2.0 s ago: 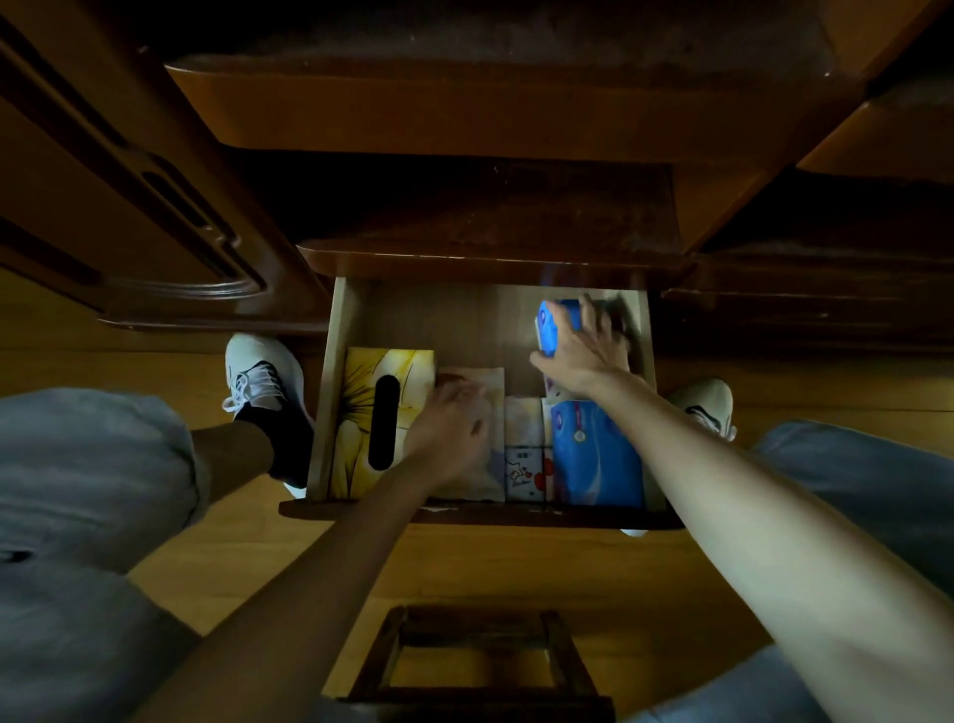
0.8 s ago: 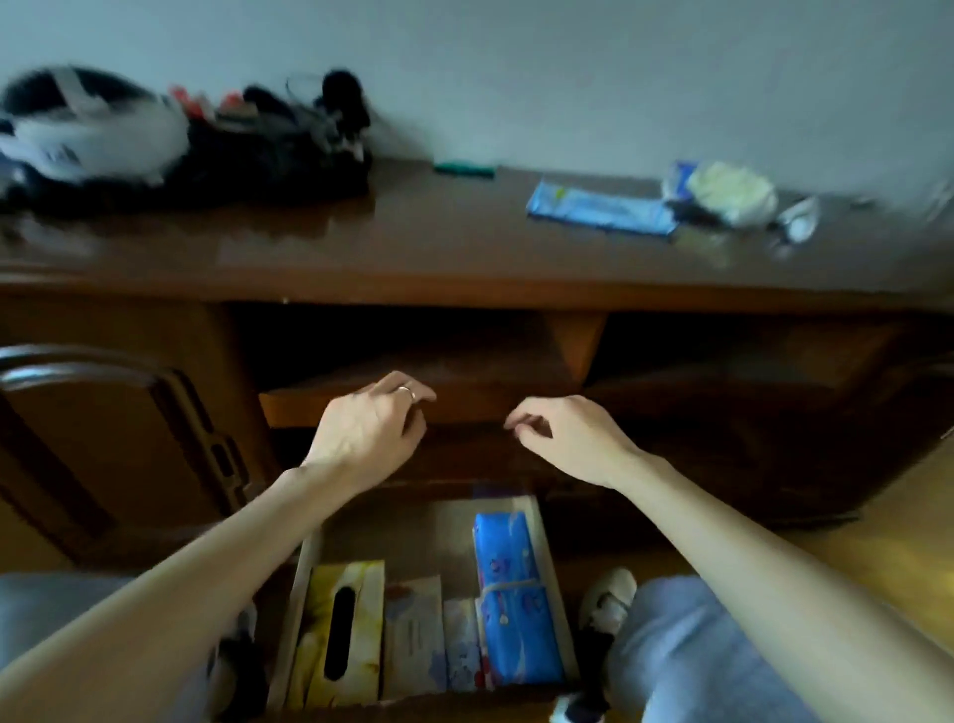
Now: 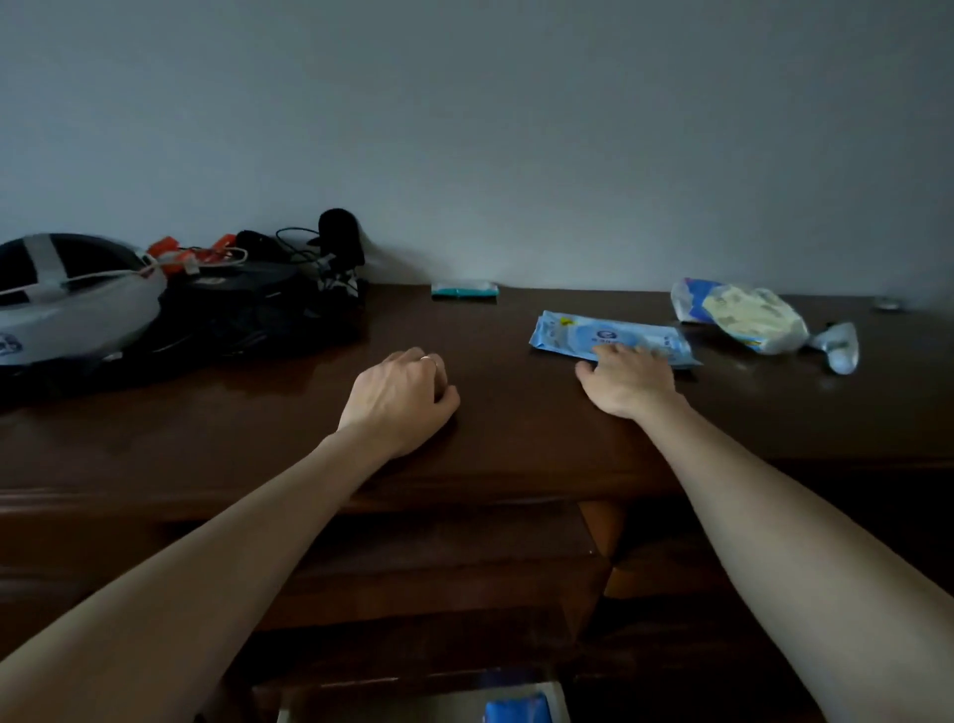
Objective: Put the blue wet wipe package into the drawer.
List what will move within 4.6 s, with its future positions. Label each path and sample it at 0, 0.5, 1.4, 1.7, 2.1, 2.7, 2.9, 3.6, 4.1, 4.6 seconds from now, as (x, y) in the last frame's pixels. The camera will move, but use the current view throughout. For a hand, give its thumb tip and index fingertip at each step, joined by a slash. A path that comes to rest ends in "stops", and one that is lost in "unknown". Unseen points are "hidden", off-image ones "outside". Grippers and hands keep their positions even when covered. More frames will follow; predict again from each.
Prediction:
light blue wet wipe package: (611, 338) (489, 371) (425, 317) (434, 362) (433, 618) outside outside outside outside outside
small teal and white wipe packet: (464, 291) (464, 291) (468, 282) (460, 308) (462, 393) outside outside outside stops
left hand: (454, 383)/(442, 387) (492, 411)/(471, 363) (430, 341)/(400, 315) (439, 396)/(421, 358) (372, 653)/(401, 559) outside outside outside outside outside
right hand: (581, 362)/(599, 356) (535, 368)/(525, 339) (484, 293)/(492, 295) (484, 335)/(483, 326) (488, 481)/(488, 446) outside outside outside outside outside

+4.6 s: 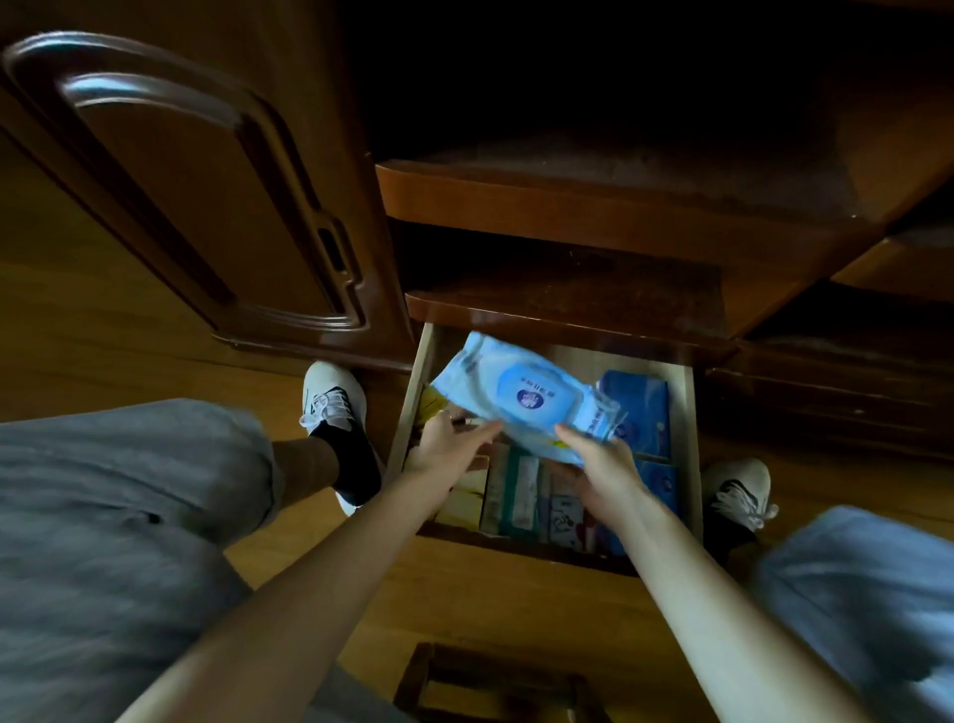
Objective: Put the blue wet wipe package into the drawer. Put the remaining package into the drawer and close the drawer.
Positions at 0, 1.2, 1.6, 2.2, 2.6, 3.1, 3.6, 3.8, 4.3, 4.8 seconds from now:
light blue wet wipe package: (526, 397) (503, 372) (504, 374) (511, 377) stops
left hand: (496, 421)/(482, 415) (400, 417)/(415, 387) (404, 409)/(410, 388) (440, 452)/(420, 390) (501, 419)/(493, 379) outside outside outside outside outside
right hand: (549, 427)/(556, 416) (522, 383)/(565, 359) (550, 391)/(527, 364) (611, 474)/(634, 449) (629, 454)/(630, 431) outside outside outside outside outside

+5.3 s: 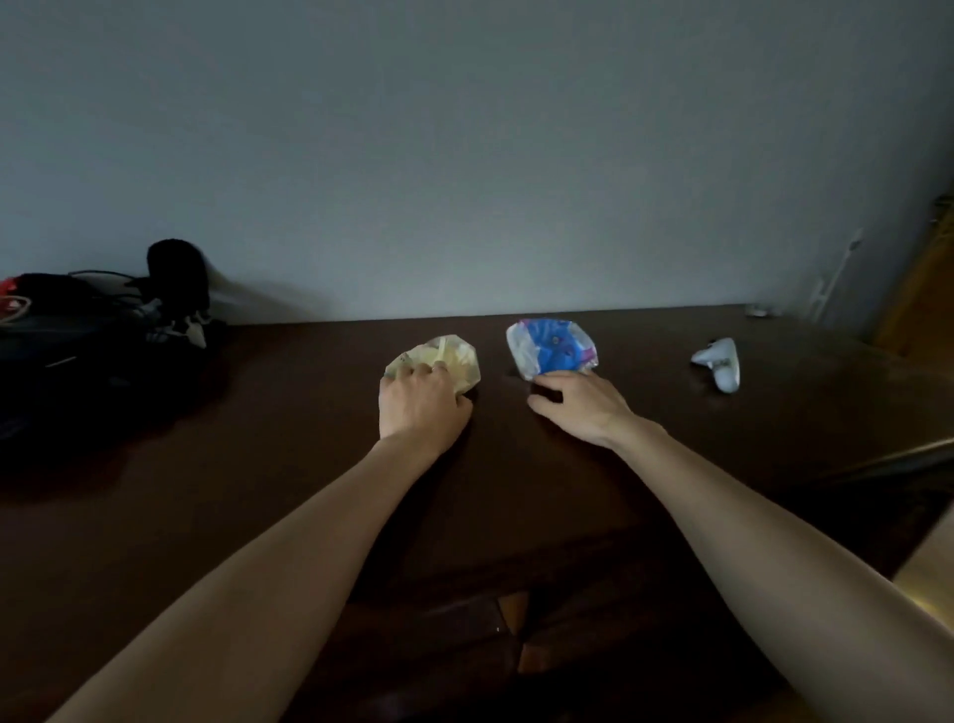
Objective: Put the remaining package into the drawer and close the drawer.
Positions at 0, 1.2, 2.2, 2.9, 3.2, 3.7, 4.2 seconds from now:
pale yellow tissue pack: (434, 368) outside outside outside outside outside outside
crumpled blue and white tissue pack: (552, 347) outside hidden hidden hidden hidden outside
left hand: (459, 392)/(435, 386) outside outside outside outside outside outside
right hand: (528, 398)/(530, 383) outside outside outside outside outside outside

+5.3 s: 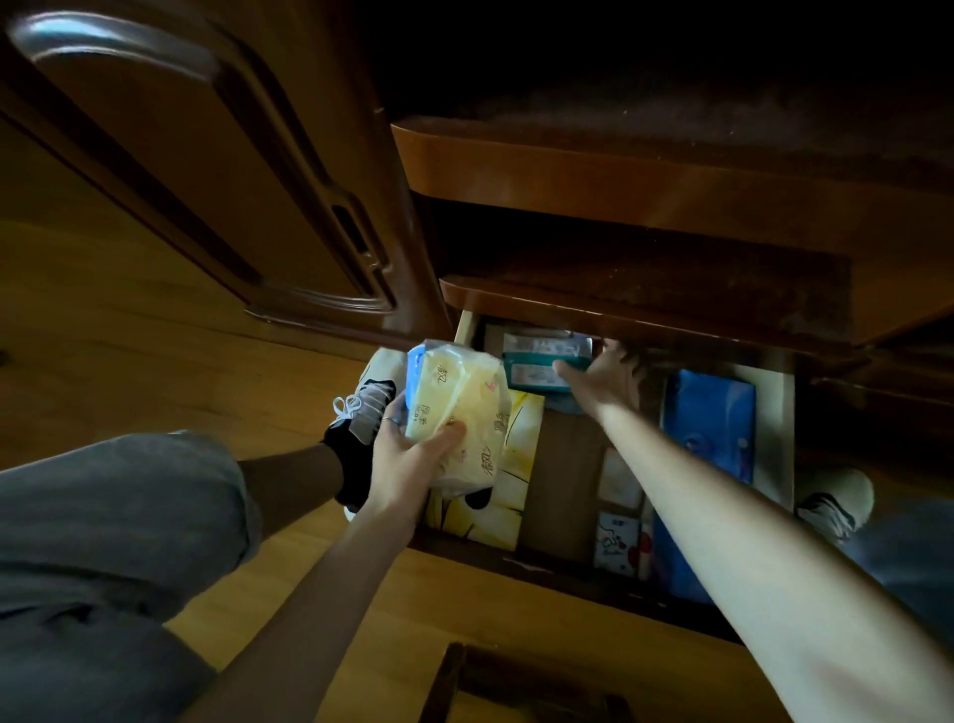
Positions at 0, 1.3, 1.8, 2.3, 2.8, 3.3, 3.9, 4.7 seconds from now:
small teal and white wipe packet: (546, 362) (532, 361) (531, 360) (523, 362) (539, 368) stops
pale yellow tissue pack: (459, 416) (439, 441) (440, 415) (459, 417) (485, 422) (598, 540) (529, 522) (629, 651)
crumpled blue and white tissue pack: (416, 373) (398, 388) (401, 380) (413, 379) (423, 369) (499, 382) (454, 390) (575, 442)
flat beige wipe packet: (584, 362) hidden hidden hidden (581, 375) (596, 381) stops
left hand: (465, 429)/(430, 390) (445, 439)/(409, 400) (448, 431)/(414, 395) (457, 434)/(423, 393) (465, 429)/(435, 390) (535, 435)/(507, 403) (486, 437)/(463, 410) (570, 497)/(558, 468)
right hand: (554, 366)/(605, 346) (551, 371)/(542, 353) (540, 358)/(557, 337) (538, 368)/(527, 336) (596, 368)/(632, 355) (573, 386)/(560, 367) (602, 515)/(598, 489) (619, 482)/(629, 445)

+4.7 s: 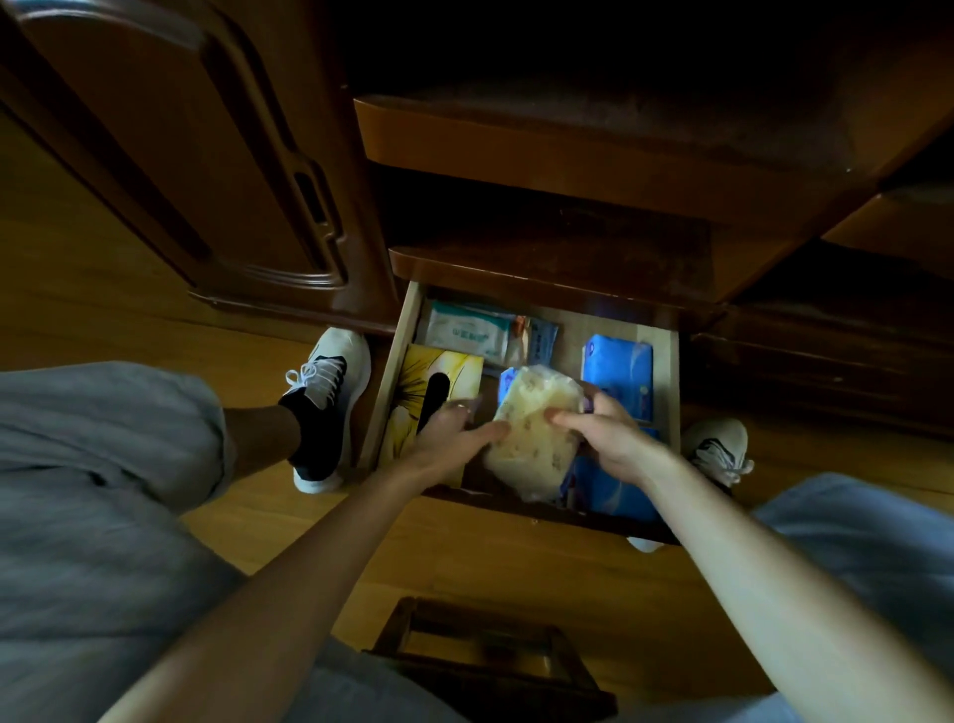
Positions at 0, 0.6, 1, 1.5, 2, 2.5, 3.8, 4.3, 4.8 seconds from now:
pale yellow tissue pack: (535, 431) (505, 436) (528, 426) (550, 417) (550, 418) (548, 440) stops
wooden drawer: (525, 408) (525, 408) (525, 408) (525, 408) (525, 408) (525, 408) (534, 386) (535, 388) (535, 377)
left hand: (504, 424)/(495, 408) (455, 404)/(459, 383) (488, 442)/(490, 442) (493, 441)/(503, 383) (486, 421)/(479, 418) (505, 429)/(504, 376) (440, 444)/(422, 390) (405, 420)/(380, 416) (406, 413)/(370, 407)
right hand: (545, 416)/(553, 390) (511, 434)/(516, 401) (523, 410)/(515, 392) (524, 410)/(522, 401) (520, 465)/(528, 419) (533, 443)/(542, 390) (603, 477)/(608, 435) (668, 474)/(683, 479) (641, 468)/(672, 471)

